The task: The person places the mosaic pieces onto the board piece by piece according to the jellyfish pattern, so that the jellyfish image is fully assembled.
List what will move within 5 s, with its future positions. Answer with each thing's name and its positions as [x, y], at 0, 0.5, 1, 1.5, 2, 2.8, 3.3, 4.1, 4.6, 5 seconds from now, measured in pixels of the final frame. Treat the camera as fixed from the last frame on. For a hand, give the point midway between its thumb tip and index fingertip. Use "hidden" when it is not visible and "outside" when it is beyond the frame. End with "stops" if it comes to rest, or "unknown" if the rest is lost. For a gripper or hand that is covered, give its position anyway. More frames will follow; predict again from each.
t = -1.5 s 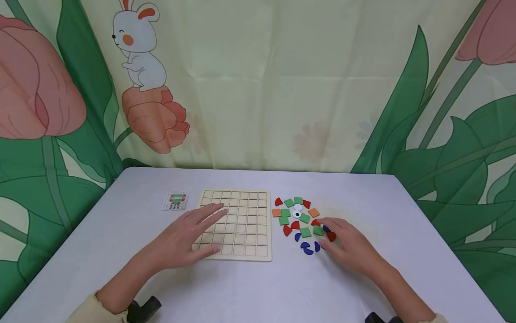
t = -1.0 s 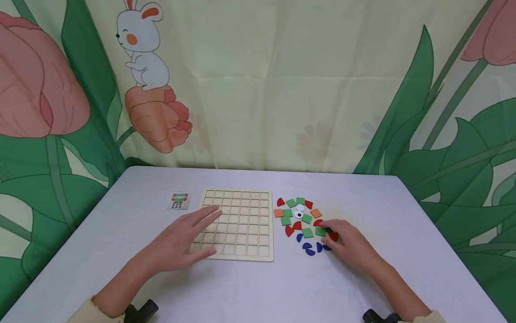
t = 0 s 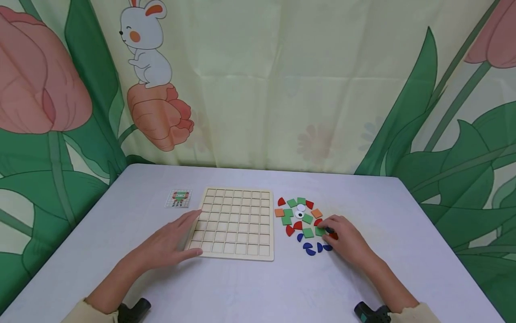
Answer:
green square mosaic piece: [320, 231] [320, 230] [317, 231] [313, 229] [309, 227] stops
right hand: [323, 234] [323, 233] [321, 233] [317, 231] [313, 228] [310, 231] [295, 230] [288, 233] stops

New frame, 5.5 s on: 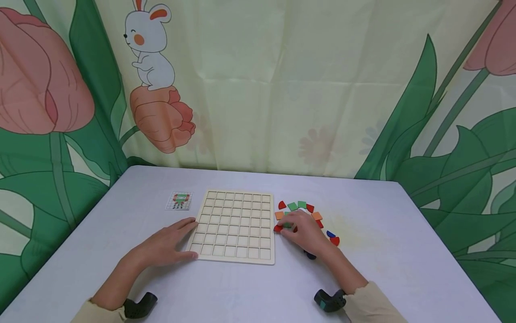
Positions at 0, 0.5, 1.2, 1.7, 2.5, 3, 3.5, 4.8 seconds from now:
red quarter-circle mosaic piece: [277, 229] [270, 223] [258, 216] [251, 215] [243, 211] [239, 209] [235, 207] [224, 205]
right hand: [281, 229] [273, 224] [261, 218] [254, 216] [247, 211] [242, 209] [238, 208] [229, 206]

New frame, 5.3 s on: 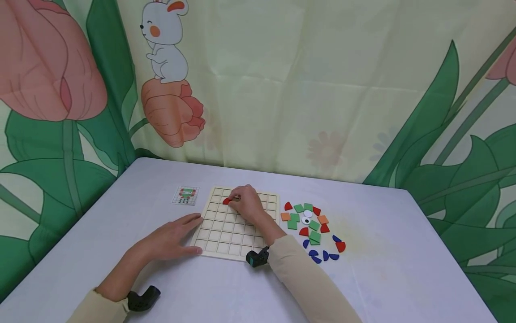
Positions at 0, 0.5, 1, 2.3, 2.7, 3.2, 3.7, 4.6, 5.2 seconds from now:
green square mosaic piece: [294, 217] [294, 217] [294, 217] [294, 217] [294, 217] [294, 217] [294, 217] [296, 217] [285, 212]
right hand: [231, 202] [227, 201] [232, 199] [268, 208] [277, 211] [285, 215] [292, 218] [299, 219] [287, 215]

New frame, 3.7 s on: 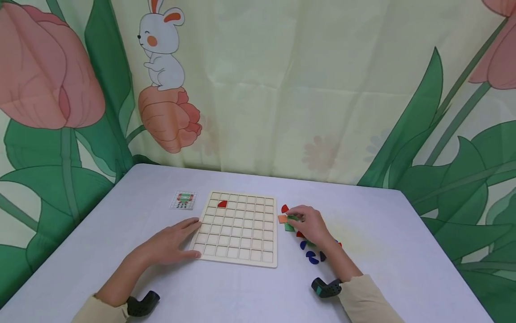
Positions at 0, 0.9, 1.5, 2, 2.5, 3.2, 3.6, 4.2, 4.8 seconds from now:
green square mosaic piece: [293, 218] [293, 219] [281, 214] [270, 212] [263, 211] [252, 209] [248, 208] [241, 208] [239, 207]
right hand: [289, 219] [296, 221] [284, 217] [273, 214] [266, 212] [256, 211] [252, 210] [246, 210] [242, 209]

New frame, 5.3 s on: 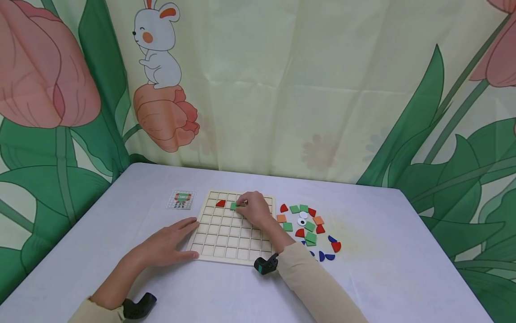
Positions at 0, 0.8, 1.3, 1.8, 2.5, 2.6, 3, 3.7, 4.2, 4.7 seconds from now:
right hand: [238, 208] [233, 206] [239, 206] [257, 208] [279, 213] [282, 214] [287, 221] [286, 222] [290, 229] [288, 226]

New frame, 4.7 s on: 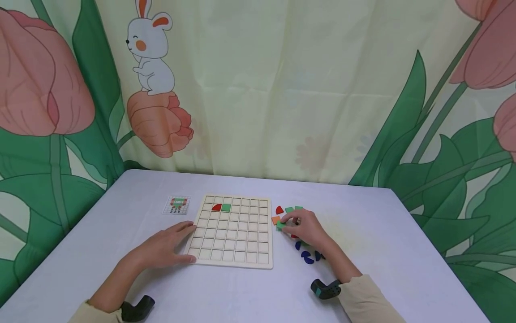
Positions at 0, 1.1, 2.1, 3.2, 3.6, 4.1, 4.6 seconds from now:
green square mosaic piece: [281, 225] [268, 217] [257, 215] [243, 212] [241, 212] [236, 209] [234, 208]
right hand: [283, 227] [271, 219] [261, 216] [247, 214] [245, 214] [240, 211] [238, 209]

